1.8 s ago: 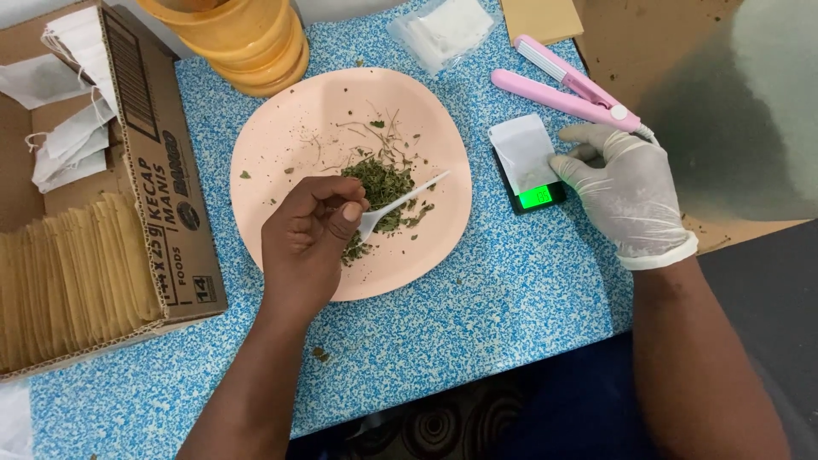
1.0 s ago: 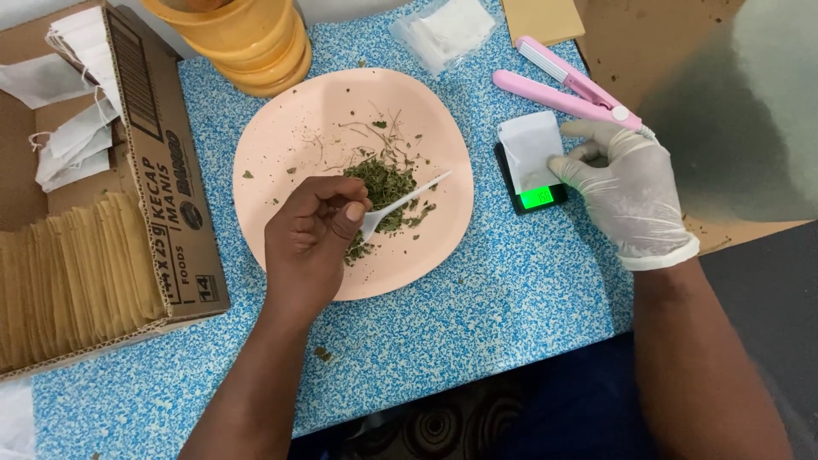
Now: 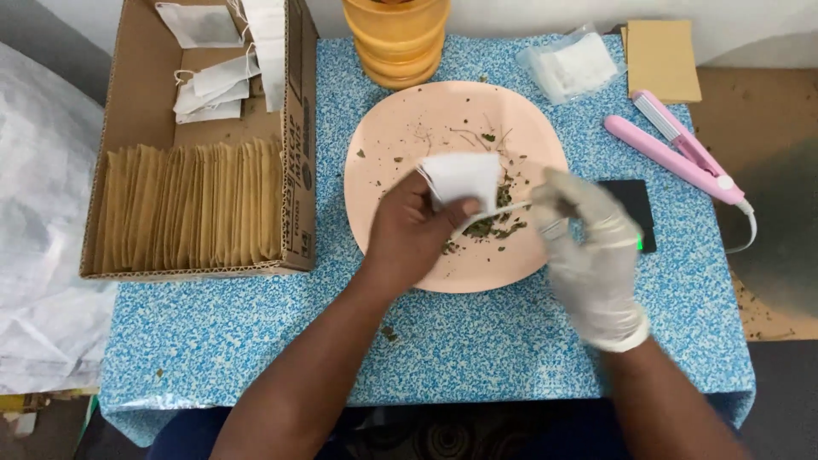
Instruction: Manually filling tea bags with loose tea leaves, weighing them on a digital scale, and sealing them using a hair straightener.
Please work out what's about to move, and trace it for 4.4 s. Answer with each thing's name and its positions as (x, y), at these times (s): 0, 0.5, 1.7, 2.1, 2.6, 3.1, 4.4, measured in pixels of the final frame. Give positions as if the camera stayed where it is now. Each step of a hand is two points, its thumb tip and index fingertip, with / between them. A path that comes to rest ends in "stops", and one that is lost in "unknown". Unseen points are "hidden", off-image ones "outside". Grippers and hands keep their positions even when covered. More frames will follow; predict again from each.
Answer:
white tea bag: (461, 180) (429, 159) (427, 161) (429, 165) (431, 165) (433, 167) (633, 174)
left hand: (476, 202)/(461, 171) (441, 180)/(428, 179) (443, 184)/(432, 164) (445, 183)/(435, 156) (447, 186)/(437, 161) (450, 187)/(440, 162) (482, 211)/(477, 178)
right hand: (524, 199)/(531, 176) (653, 216)/(642, 179) (663, 213)/(656, 172) (677, 229)/(680, 186) (658, 238)/(673, 188) (654, 236)/(672, 187) (632, 218)/(665, 154)

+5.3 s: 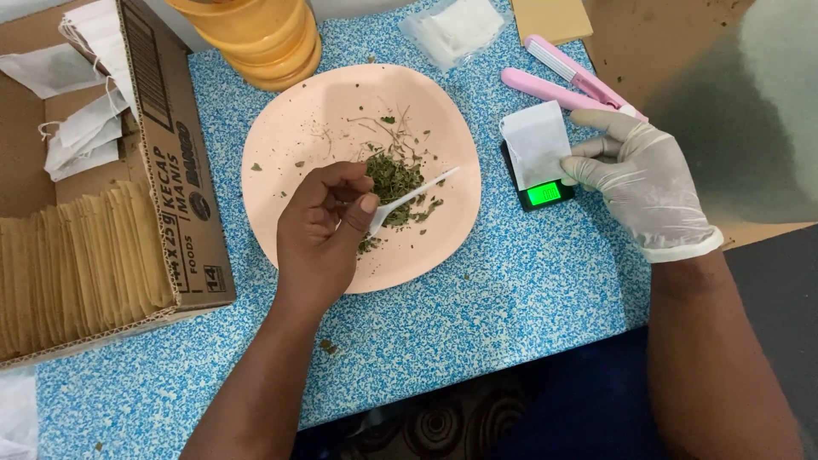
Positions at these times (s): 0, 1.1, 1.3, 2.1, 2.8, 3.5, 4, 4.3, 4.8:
white tea bag: (537, 144) (538, 148) (538, 148) (538, 148) (538, 148) (538, 148) (534, 149) (540, 146) (395, 176)
right hand: (560, 170)/(563, 112) (586, 144)/(581, 117) (585, 145)/(582, 116) (585, 146)/(581, 117) (584, 145)/(581, 118) (583, 145)/(581, 117) (554, 155)/(565, 127) (563, 156)/(564, 120) (428, 201)/(435, 156)

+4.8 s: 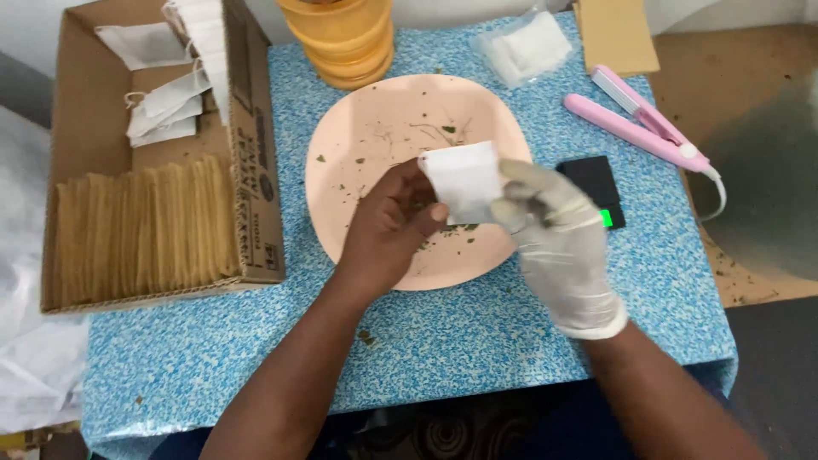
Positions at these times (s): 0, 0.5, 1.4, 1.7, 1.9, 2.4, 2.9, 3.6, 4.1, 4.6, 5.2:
white tea bag: (463, 183) (390, 169) (402, 171) (426, 187) (429, 193) (433, 193) (427, 192) (445, 169) stops
white plastic spoon: (449, 212) (440, 214) (500, 153) (498, 165) (487, 171) (469, 188) (469, 193) (491, 173) (493, 181) (487, 181) (486, 183)
left hand: (443, 209)/(435, 160) (380, 164)/(385, 150) (380, 172)/(366, 194) (410, 188)/(402, 193) (415, 191)/(413, 191) (412, 199)/(427, 170) (429, 203)/(423, 159) (413, 192)/(400, 148) (415, 193)/(404, 147) (411, 189)/(409, 157) (409, 187)/(409, 157)
right hand: (493, 211)/(506, 169) (465, 216)/(472, 202) (540, 164)/(540, 156) (536, 167)/(536, 161) (536, 168)/(526, 170) (525, 181)/(505, 179) (509, 191)/(496, 185) (535, 178)/(526, 170) (526, 193)/(522, 172) (523, 193)/(521, 173) (521, 193)/(518, 177)

